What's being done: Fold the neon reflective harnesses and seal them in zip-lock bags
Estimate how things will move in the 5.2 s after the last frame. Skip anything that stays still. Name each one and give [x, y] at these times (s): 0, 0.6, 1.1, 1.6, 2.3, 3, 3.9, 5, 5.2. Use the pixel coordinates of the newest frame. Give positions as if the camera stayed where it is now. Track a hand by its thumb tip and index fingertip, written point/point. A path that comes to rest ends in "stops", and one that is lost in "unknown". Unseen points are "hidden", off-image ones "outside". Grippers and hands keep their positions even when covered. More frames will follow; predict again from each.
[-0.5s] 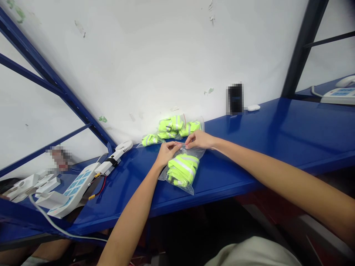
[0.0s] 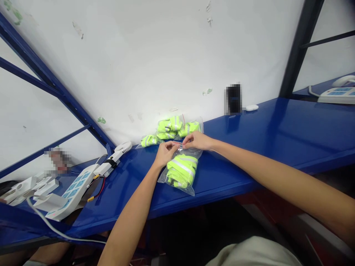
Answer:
neon reflective harness: [181, 171] [182, 171] [178, 162] [180, 153] [184, 161] [189, 141] [173, 152] [168, 152] [168, 153]
clear zip-lock bag: [181, 168] [181, 169] [177, 159] [180, 153] [183, 159] [188, 141] [178, 148] [178, 151] [177, 152]
left hand: [181, 145]/[181, 147] [184, 149]/[182, 149] [174, 145]/[173, 147] [167, 142]/[169, 144] [160, 137]/[169, 142] [159, 139]/[166, 141] [169, 142]/[172, 145] [182, 151]/[185, 144] [181, 150]/[185, 145]
right hand: [183, 147]/[183, 147] [184, 148]/[185, 151] [214, 148]/[223, 154] unknown

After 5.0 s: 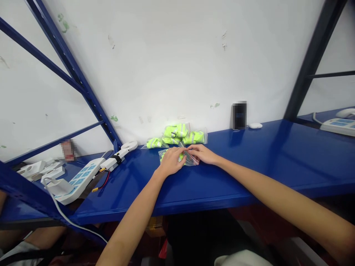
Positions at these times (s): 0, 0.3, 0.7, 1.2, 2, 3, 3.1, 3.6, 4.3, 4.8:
left hand: [186, 157]/[189, 151] [186, 156]/[189, 152] [186, 156]/[187, 157] stops
right hand: [188, 151]/[186, 154] [187, 153]/[185, 154] [188, 156]/[192, 162] [186, 159]/[189, 161] [187, 160]/[189, 163] [186, 157]/[187, 158] [186, 156]/[187, 159] [187, 153]/[186, 159] [188, 155]/[191, 160] [190, 154]/[193, 157]

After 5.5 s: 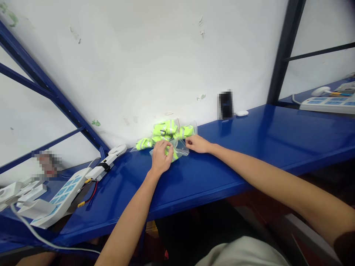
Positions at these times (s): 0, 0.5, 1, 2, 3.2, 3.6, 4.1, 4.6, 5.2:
neon reflective harness: [168, 154] [165, 155] [172, 152] [213, 122] [207, 123] stops
clear zip-lock bag: [174, 151] [170, 154] [172, 153] [152, 156] [136, 164] [129, 167] stops
neon reflective harness: [165, 128] [165, 128] [165, 128] [165, 128] [165, 128] [165, 128] [162, 128] [167, 144] [167, 142]
clear zip-lock bag: [167, 127] [167, 127] [167, 127] [167, 127] [167, 127] [167, 127] [164, 127] [169, 146] [171, 144]
left hand: [170, 146]/[172, 148] [158, 148]/[153, 160] [164, 148]/[158, 157] [145, 152]/[140, 157] [148, 159]/[139, 157] [166, 145]/[167, 146] [165, 148]/[167, 150] [178, 154]/[172, 157] [177, 148]/[174, 155]
right hand: [188, 145]/[189, 147] [183, 153]/[186, 152] [181, 147]/[191, 150] [218, 116]/[221, 115] [194, 130]/[197, 131] [183, 126]/[185, 126] [171, 122]/[172, 125] [172, 153]/[178, 156] [177, 149]/[180, 150]

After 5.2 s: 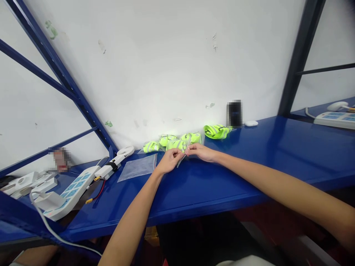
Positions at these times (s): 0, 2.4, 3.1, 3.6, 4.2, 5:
neon reflective harness: [176, 146] [268, 143] [244, 151] stops
clear zip-lock bag: [179, 149] [138, 161] stops
neon reflective harness: [191, 138] [191, 138] [191, 138] [189, 143] [185, 149] [182, 146]
clear zip-lock bag: [194, 138] [194, 138] [194, 138] [190, 143] [185, 149] [185, 146]
left hand: [185, 153]/[181, 160] [122, 153]/[119, 160] [193, 156]/[193, 156] [185, 156]/[187, 159] [184, 151]/[185, 149] [185, 150]/[184, 150]
right hand: [186, 154]/[187, 156] [247, 148]/[248, 142] [202, 151]/[197, 145] unknown

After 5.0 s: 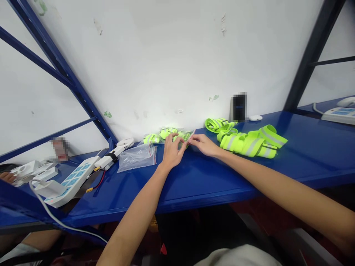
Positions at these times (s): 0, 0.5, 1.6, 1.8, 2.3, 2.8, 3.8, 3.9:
neon reflective harness: [183, 139] [181, 140] [187, 143] [186, 141] [200, 114] [203, 120] [207, 129] [207, 129]
clear zip-lock bag: [186, 139] [184, 139] [189, 142] [187, 139] [188, 138] [185, 143] [134, 149] [135, 149]
left hand: [185, 143]/[184, 143] [184, 143]/[184, 145] [190, 147]/[187, 140] [192, 154]/[181, 128] [188, 152]/[179, 133] [180, 152]/[178, 151] [135, 139]/[128, 134] [136, 137]/[130, 133]
right hand: [188, 140]/[188, 146] [187, 142]/[186, 148] [192, 139]/[190, 141] [193, 135]/[191, 138] [220, 85]/[218, 86] unknown

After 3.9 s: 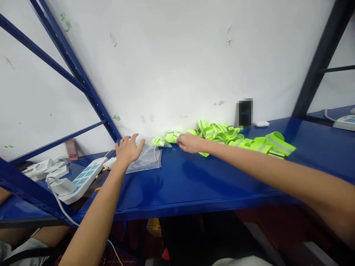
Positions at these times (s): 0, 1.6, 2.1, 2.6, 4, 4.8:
clear zip-lock bag: [143, 151] [148, 157] [146, 160] [141, 158] stops
neon reflective harness: [173, 137] hidden [170, 139] [173, 152] [184, 150] [188, 155]
clear zip-lock bag: [175, 137] hidden [171, 139] [174, 152] [185, 149] [186, 155]
left hand: [144, 139]/[138, 135] [144, 157]/[144, 159] [154, 164]/[151, 157] [147, 149]/[147, 150] [176, 139]/[178, 142] [178, 145]/[180, 146]

